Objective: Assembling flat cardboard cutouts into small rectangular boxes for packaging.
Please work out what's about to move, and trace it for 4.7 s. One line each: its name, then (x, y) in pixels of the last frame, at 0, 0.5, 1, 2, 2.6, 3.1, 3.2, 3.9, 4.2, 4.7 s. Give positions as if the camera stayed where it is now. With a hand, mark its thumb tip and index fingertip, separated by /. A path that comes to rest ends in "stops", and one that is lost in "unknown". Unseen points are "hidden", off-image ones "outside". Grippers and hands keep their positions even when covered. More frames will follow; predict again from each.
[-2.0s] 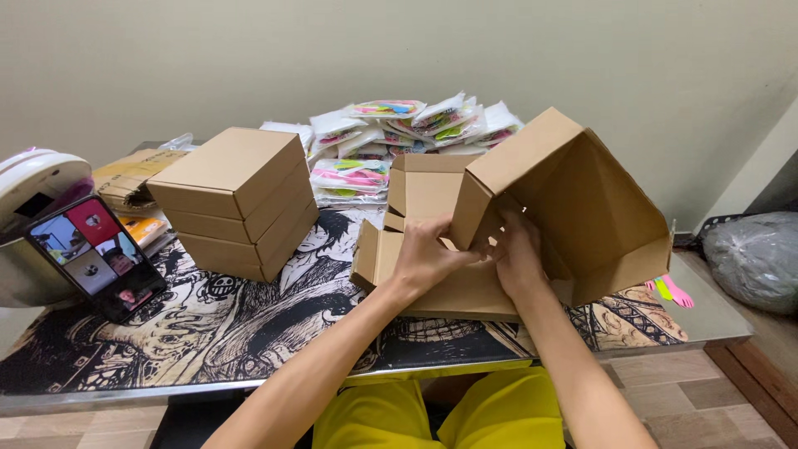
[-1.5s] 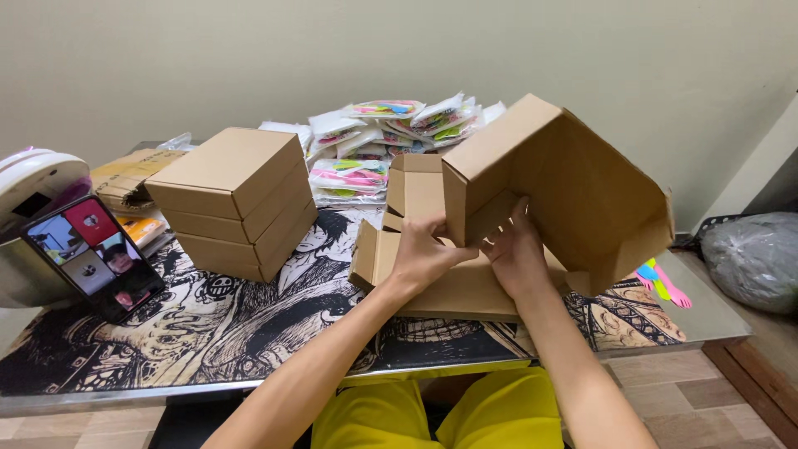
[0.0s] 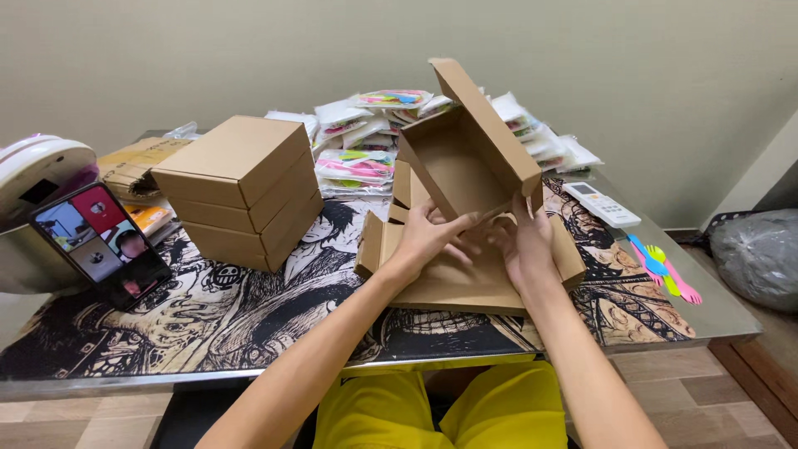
folded brown cardboard box: (471, 156) (488, 188) (489, 179) (496, 179) (483, 171) (485, 170) (484, 171) (486, 204) (494, 209) (498, 210)
left hand: (488, 221)/(469, 209) (440, 174)/(404, 148) (437, 181)/(405, 138) (426, 178)/(424, 157) (418, 177)/(413, 149) (421, 177)/(417, 157) (429, 180)/(422, 162) (451, 197)/(426, 171) (468, 208)/(444, 174) (471, 209)/(444, 178)
right hand: (517, 190)/(516, 196) (539, 180)/(532, 191) (543, 180)/(524, 192) (568, 193)/(563, 190) (552, 183)/(545, 176) (554, 187)/(544, 178) (561, 189)/(544, 184) (576, 193)/(555, 189) (571, 201)/(567, 196) (579, 202)/(574, 197)

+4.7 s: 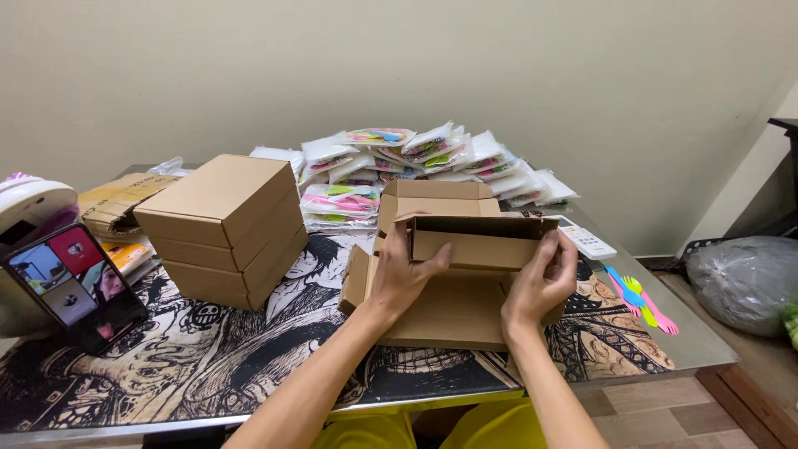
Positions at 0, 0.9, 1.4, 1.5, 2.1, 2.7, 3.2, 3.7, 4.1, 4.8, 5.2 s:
folded brown cardboard box: (479, 244) (461, 238) (459, 237) (459, 236) (455, 230) (458, 226) (458, 227) (459, 228) (457, 233) (456, 237) (474, 239)
left hand: (452, 245)/(426, 214) (429, 230)/(406, 210) (425, 225)/(402, 203) (426, 222)/(391, 197) (414, 216)/(394, 186) (419, 209)/(400, 184) (417, 210)/(394, 181) (416, 214)/(396, 193) (417, 213)/(402, 196) (400, 210)/(403, 200) (430, 216)/(427, 205)
right hand: (554, 236)/(550, 231) (535, 233)/(533, 225) (541, 229)/(531, 226) (536, 229)/(527, 229) (510, 225)/(520, 219) (497, 226)/(525, 207) (497, 229)/(527, 209) (499, 226)/(531, 205) (501, 227)/(529, 205) (518, 225)/(524, 216) (541, 231)/(535, 210)

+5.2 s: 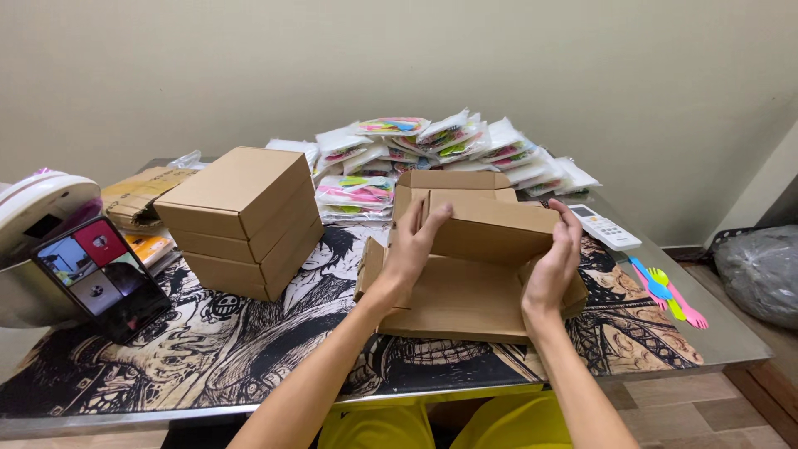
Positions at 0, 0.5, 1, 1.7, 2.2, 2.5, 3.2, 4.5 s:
folded brown cardboard box: (491, 229) (350, 212) (339, 234) (338, 257) stops
flat cardboard cutout: (464, 282) (464, 282) (460, 258) (506, 276) (510, 274) (518, 276) (513, 281) (511, 280)
stack of flat cardboard cutouts: hidden (457, 284) (462, 287) (506, 304) (508, 315) hidden hidden hidden
left hand: (446, 206)/(442, 195) (364, 232)/(339, 206) (374, 268)/(350, 239) (368, 303)/(347, 266) (485, 233)/(464, 216) (485, 206)/(463, 185) (480, 214)/(447, 192) (477, 210)/(457, 189)
right hand: (562, 221)/(556, 199) (516, 244)/(512, 231) (544, 272)/(574, 255) (599, 293)/(632, 281) (555, 222)/(571, 197) (517, 208)/(534, 189) (529, 218)/(551, 200) (535, 218)/(550, 206)

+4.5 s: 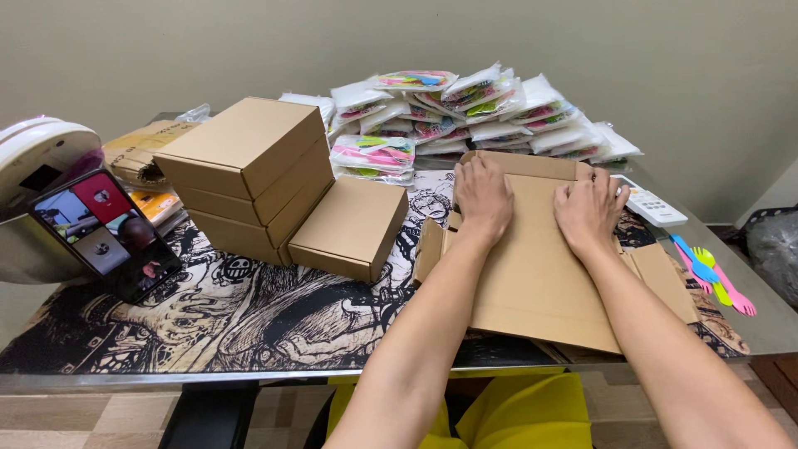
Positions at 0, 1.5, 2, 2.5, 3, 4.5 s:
flat cardboard cutout: (534, 256) (530, 249) (537, 246) (535, 247) (538, 249) (537, 236)
left hand: (502, 177)/(480, 153) (470, 163)/(478, 139) (468, 163)/(488, 125) (465, 166)/(489, 128) (470, 167)/(493, 141) (483, 188)/(475, 162)
right hand: (566, 188)/(583, 175) (605, 176)/(606, 153) (639, 167)/(625, 145) (633, 181)/(613, 137) (630, 189)/(606, 156) (634, 154)/(653, 127)

